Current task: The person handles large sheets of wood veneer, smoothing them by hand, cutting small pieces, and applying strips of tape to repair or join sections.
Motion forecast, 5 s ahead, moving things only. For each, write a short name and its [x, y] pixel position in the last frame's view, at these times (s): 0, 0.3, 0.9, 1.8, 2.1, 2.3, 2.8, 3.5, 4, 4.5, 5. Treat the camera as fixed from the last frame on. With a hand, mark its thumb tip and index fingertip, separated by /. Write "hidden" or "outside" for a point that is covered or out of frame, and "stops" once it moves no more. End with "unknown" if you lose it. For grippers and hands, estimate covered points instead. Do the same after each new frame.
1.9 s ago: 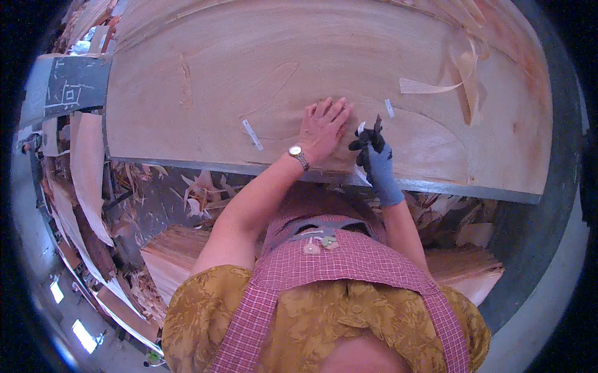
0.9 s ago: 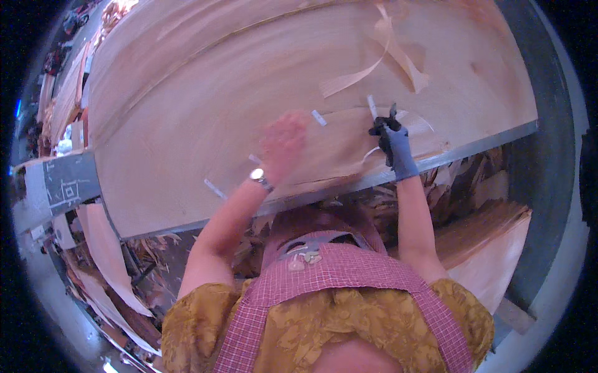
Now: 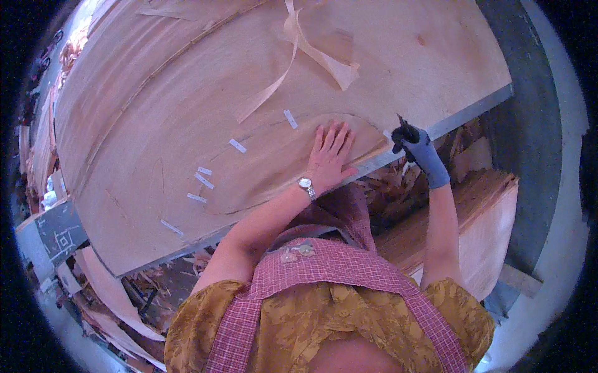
small utility knife: [403, 124] [350, 102] [381, 105] [399, 112] [282, 125] [207, 172] [173, 221] [220, 165] [313, 138] [366, 151] [360, 143]
long white tape strip: [394, 145] [366, 126] [377, 122] [397, 142] [295, 160] [214, 177] [187, 226] hidden hidden hidden hidden
large wood veneer sheet: [224, 93] [224, 93] [224, 93] [224, 93] [224, 93] [224, 93] [224, 93] [224, 93] [224, 93] [238, 92] [231, 89]
left hand: [355, 171]/[353, 136] [354, 159]/[345, 126] [371, 142]/[359, 115] [392, 150]/[381, 124] [295, 175]/[284, 165] [212, 217]/[192, 226] [201, 228]/[189, 235] [159, 204]/[145, 214] [175, 182]/[150, 185] [256, 200]/[233, 200] [293, 185]/[287, 176]
right hand: [395, 136]/[392, 135] [355, 116]/[360, 104] [380, 122]/[378, 120] [393, 125]/[393, 124] [288, 143]/[288, 142] [224, 182]/[224, 182] [181, 227]/[176, 212] [222, 179]/[230, 174] [313, 150]/[315, 141] [373, 154]/[368, 142] [371, 151]/[369, 139]

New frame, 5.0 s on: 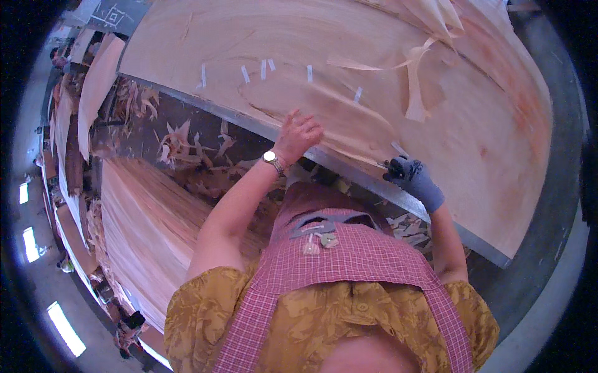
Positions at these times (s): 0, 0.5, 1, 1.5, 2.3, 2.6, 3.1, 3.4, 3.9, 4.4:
small utility knife: [388, 166] [394, 143] [386, 112] [397, 117] [384, 89] [436, 83] [469, 181] [459, 183] [445, 234] [477, 195]
large wood veneer sheet: [341, 56] [350, 46] [357, 32] [349, 27] [321, 35] [346, 37] [366, 60] [358, 63] [333, 69] [331, 71]
jagged veneer offcut: hidden [350, 150] [317, 127] [303, 136] hidden hidden hidden hidden hidden hidden
left hand: [315, 142]/[320, 131] [324, 125]/[324, 124] [340, 148]/[339, 118] [325, 163]/[326, 154] [242, 99]/[232, 81] [280, 57]/[276, 35] [288, 38]/[280, 18] [272, 46]/[264, 25] [258, 99]/[246, 77] [277, 37]/[257, 26]
right hand: [388, 179]/[395, 171] [390, 163]/[400, 148] [392, 122]/[399, 118] [396, 121]/[402, 115] [384, 95]/[404, 78] [432, 89]/[452, 79] [467, 178]/[477, 181] [455, 186]/[466, 187] [445, 231]/[452, 232] [475, 196]/[483, 196]

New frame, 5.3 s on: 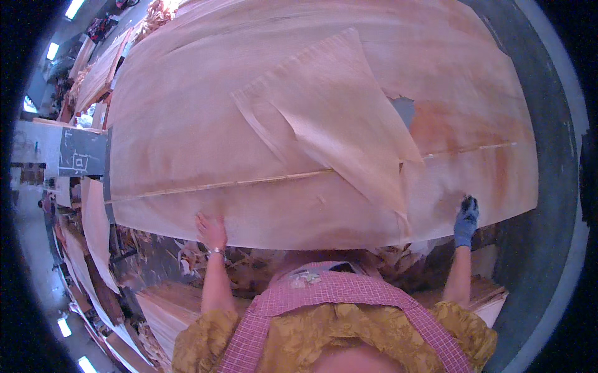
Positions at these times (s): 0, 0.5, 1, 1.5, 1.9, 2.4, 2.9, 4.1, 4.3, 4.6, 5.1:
small utility knife: [465, 200] [408, 148] [461, 80] [484, 80] [440, 130] [445, 146] [453, 142] stops
large wood veneer sheet: [299, 177] [292, 169] [274, 128] stops
veneer patch piece with curled strips: [335, 117] [324, 97] [335, 78] [366, 71] [334, 107] [353, 116] [355, 121] [350, 122] [357, 127] [353, 128] [358, 126]
left hand: [221, 214]/[200, 211] [275, 191]/[275, 187] [299, 142]/[291, 123] [257, 138]/[236, 121] [295, 202]/[271, 195] [349, 166]/[331, 147] [357, 174]/[346, 142] [381, 165]/[380, 137] [368, 161]/[357, 133] [314, 167]/[291, 149] [306, 165]/[284, 148]
right hand: [459, 205]/[465, 196] [414, 157]/[412, 150] [467, 81]/[464, 72] [486, 80]/[482, 69] [445, 124]/[440, 116] [443, 147]/[440, 121] [443, 141]/[450, 138] [443, 137]/[441, 139] [440, 141]/[441, 140] [439, 144]/[444, 137] [441, 146]/[444, 141]

